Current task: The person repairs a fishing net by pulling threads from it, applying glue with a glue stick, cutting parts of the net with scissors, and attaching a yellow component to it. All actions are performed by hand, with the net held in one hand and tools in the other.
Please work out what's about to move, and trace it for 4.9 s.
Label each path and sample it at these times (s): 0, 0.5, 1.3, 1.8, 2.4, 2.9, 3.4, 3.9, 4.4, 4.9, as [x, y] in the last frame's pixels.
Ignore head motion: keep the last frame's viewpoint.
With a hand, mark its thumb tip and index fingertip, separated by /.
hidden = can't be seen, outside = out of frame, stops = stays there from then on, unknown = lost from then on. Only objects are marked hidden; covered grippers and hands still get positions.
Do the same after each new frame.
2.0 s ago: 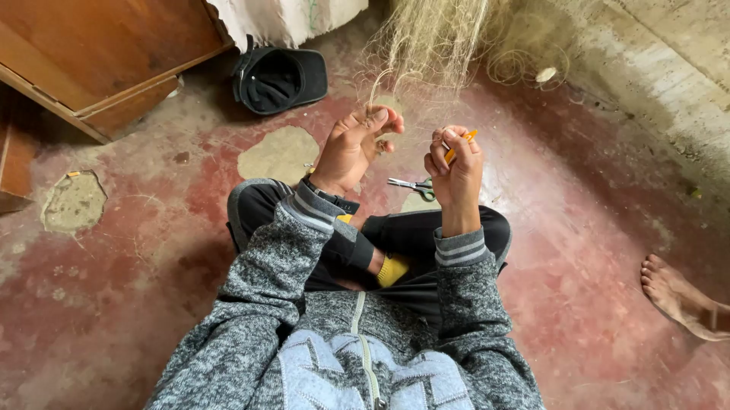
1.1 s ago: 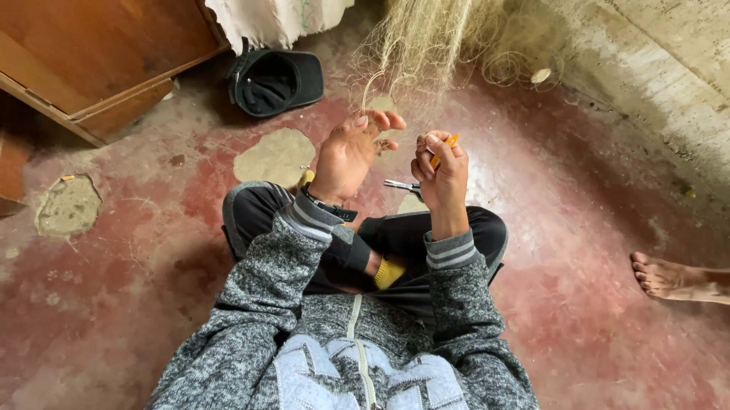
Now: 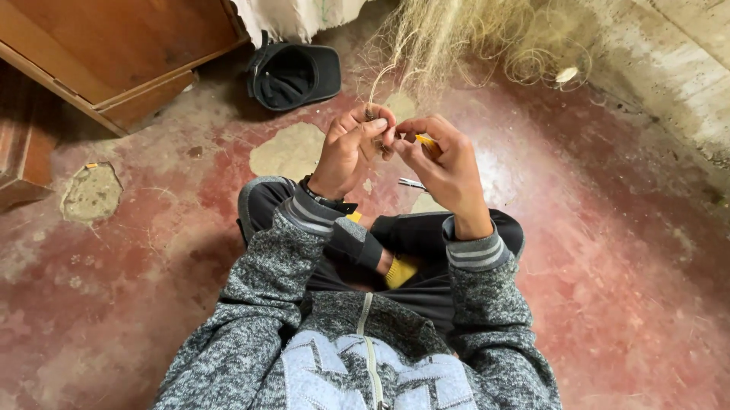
yellow netting needle: [427, 141] [420, 134] [531, 130] [494, 152] [526, 86] [531, 79] [493, 9] [471, 1] [468, 10] [456, 154]
pale nylon fishing net: [436, 40] [430, 41] [426, 37] [422, 27] [417, 24] [418, 21] [413, 20] [406, 20] [410, 22] [415, 24]
left hand: [385, 122]/[393, 120] [379, 122]/[387, 121] [361, 111]/[370, 116] [345, 98]/[348, 113] [356, 105]/[362, 109] [347, 111]/[353, 117] [351, 123]/[353, 131] [350, 123]/[354, 133] [353, 130]/[356, 140] [329, 126]/[334, 137]
right hand: [397, 148]/[394, 138] [392, 129]/[388, 133] [518, 107]/[502, 109] [480, 161]/[475, 149] [510, 67]/[498, 65] [513, 60]/[502, 55] outside/[487, 9] outside/[477, 13] outside/[450, 1] [434, 139]/[425, 137]

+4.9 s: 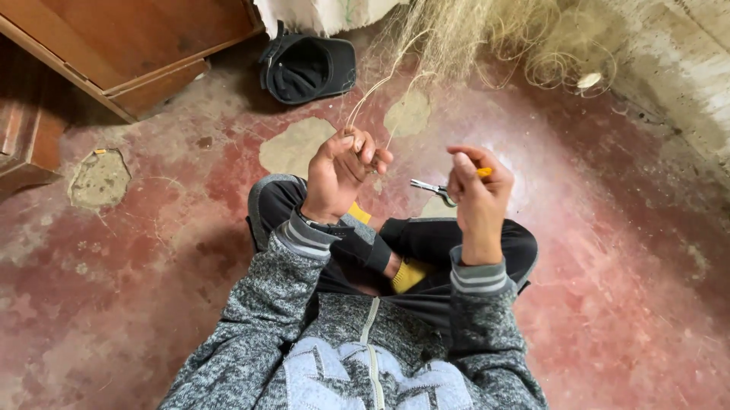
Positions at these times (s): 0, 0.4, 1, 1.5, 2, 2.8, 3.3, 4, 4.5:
yellow netting needle: [482, 173] [540, 185] [550, 202] [556, 194] [560, 186] [544, 65] [560, 77] [580, 126] [428, 180]
pale nylon fishing net: [449, 34] [442, 36] [429, 38] [432, 40] [430, 42] [444, 55] [443, 60] [449, 63] [447, 65]
left hand: [350, 136]/[354, 148] [324, 131]/[331, 144] [309, 132]/[320, 148] [332, 140]/[328, 158] [354, 162]/[343, 154] [370, 177]/[356, 168] [371, 180]/[362, 168] [367, 177]/[358, 172] [377, 169]/[374, 166]
right hand: [460, 156]/[451, 152] [523, 178]/[521, 167] [537, 189]/[526, 188] [543, 179]/[531, 179] [549, 165]/[533, 166] [562, 15]/[526, 45] [571, 37]/[563, 71] [568, 114]/[562, 118] [404, 176]/[401, 166]

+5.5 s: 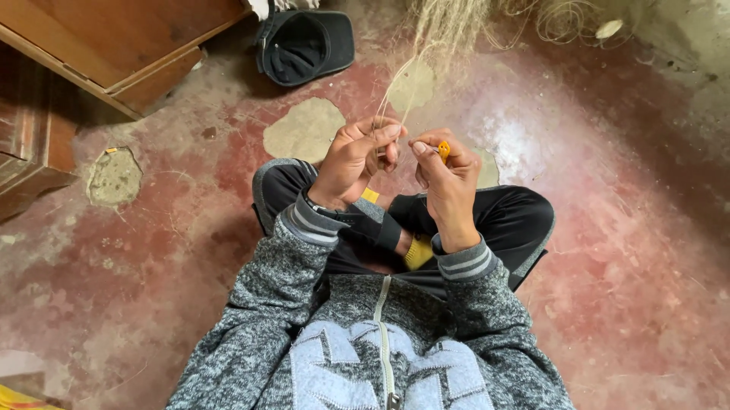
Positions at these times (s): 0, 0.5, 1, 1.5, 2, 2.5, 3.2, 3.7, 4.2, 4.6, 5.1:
yellow netting needle: [444, 149] [439, 149] [432, 147] [434, 152] [433, 162] [453, 159] [653, 37] [658, 24] [662, 13] [665, 4] [426, 96]
pale nylon fishing net: [448, 25] [445, 23] [439, 24] [432, 19] [439, 16] [441, 17] [429, 20] [433, 13] [425, 15] [418, 17] [419, 14]
left hand: [394, 129]/[403, 125] [383, 123]/[390, 122] [376, 126]/[385, 127] [364, 125]/[373, 124] [361, 129]/[371, 135] [359, 133]/[366, 140] [347, 136]/[357, 138] [353, 129]/[366, 121] [343, 129]/[356, 118] [335, 129]/[342, 128] [335, 134]/[344, 123]
right hand: [418, 142]/[415, 145] [411, 143]/[411, 143] [403, 144]/[403, 147] [410, 145]/[406, 148] [409, 159]/[404, 158] [439, 154]/[435, 140] [670, 5]/[643, 41] outside/[693, 2] outside outside/[641, 6] [427, 93]/[416, 85]

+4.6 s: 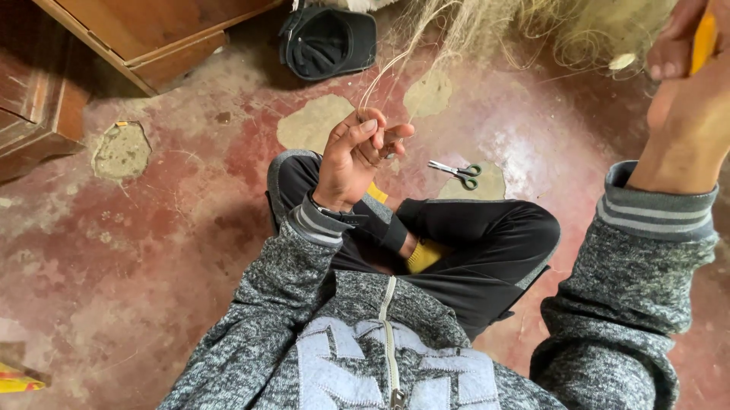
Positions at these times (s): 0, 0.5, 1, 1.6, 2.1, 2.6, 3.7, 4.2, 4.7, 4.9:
yellow netting needle: [704, 41] [468, 102] [460, 97] [475, 118] [472, 124] [472, 124] [649, 95] [468, 133] [447, 126] [437, 126]
pale nylon fishing net: [471, 25] [473, 23] [462, 24] [468, 25] [478, 17] [497, 9] [477, 21] stops
left hand: [373, 124]/[380, 124] [373, 129]/[383, 119] [371, 120]/[382, 112] [371, 106]/[383, 119] [355, 105]/[374, 116] [356, 114]/[382, 111] [362, 135]/[386, 130] [369, 140]/[394, 128] [368, 144]/[393, 131] [371, 149]/[396, 132]
right hand: outside/[680, 40] [469, 99]/[459, 90] [434, 97]/[420, 86] [442, 116]/[439, 117] [435, 121]/[432, 124] [436, 119]/[436, 123] [704, 78]/[626, 77] [463, 135]/[457, 116] [448, 128]/[447, 111] [437, 128]/[434, 109]

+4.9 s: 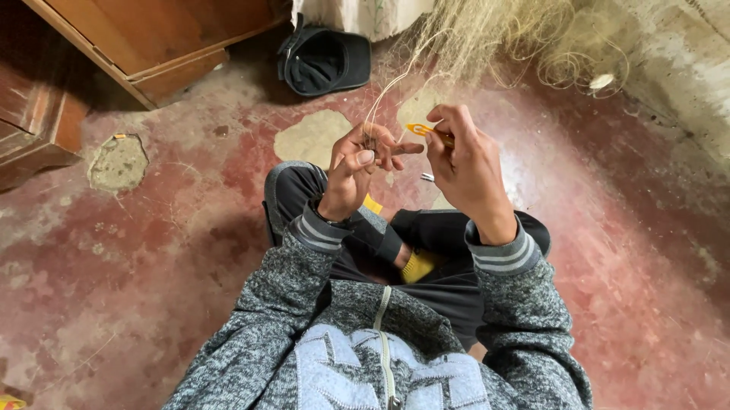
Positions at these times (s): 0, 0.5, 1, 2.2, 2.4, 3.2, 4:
yellow netting needle: [431, 133] [351, 201] [268, 278] [446, 163] [443, 160] [445, 163] [499, 192]
pale nylon fishing net: [469, 34] [464, 40] [467, 42] [469, 41] [468, 40] [463, 37] [454, 41]
left hand: [370, 155]/[393, 139] [377, 148]/[407, 139] [396, 152]/[399, 145] [401, 152]/[401, 147] [403, 157]/[402, 149] [406, 152]/[405, 146] [402, 150]/[397, 144]
right hand: [431, 135]/[428, 118] [348, 204]/[343, 204] [280, 266]/[265, 266] [440, 154]/[438, 146] [435, 151]/[438, 141] [446, 161]/[441, 153] [473, 189]/[465, 184]

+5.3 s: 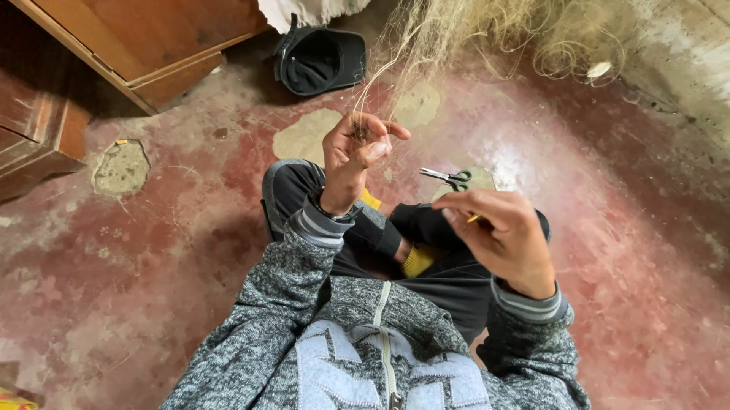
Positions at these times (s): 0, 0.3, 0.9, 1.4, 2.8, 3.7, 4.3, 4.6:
yellow netting needle: [474, 218] [469, 232] [545, 196] [514, 187] [413, 220] [417, 189] [412, 197] [407, 201]
pale nylon fishing net: [441, 32] [439, 32] [440, 33] [442, 32] [436, 33] [451, 28] [454, 27] [457, 27]
left hand: [384, 143]/[381, 135] [381, 146]/[378, 137] [367, 132]/[365, 132] [355, 126]/[355, 123] [356, 109]/[352, 121] [344, 92]/[342, 97] [355, 88]/[352, 95] [359, 83]/[359, 89]
right hand: [445, 208]/[432, 207] [444, 219]/[427, 218] [509, 178]/[505, 175] [480, 182]/[478, 178] [395, 211]/[383, 208] [397, 185]/[385, 184] [392, 194]/[383, 193] [390, 200]/[376, 198]

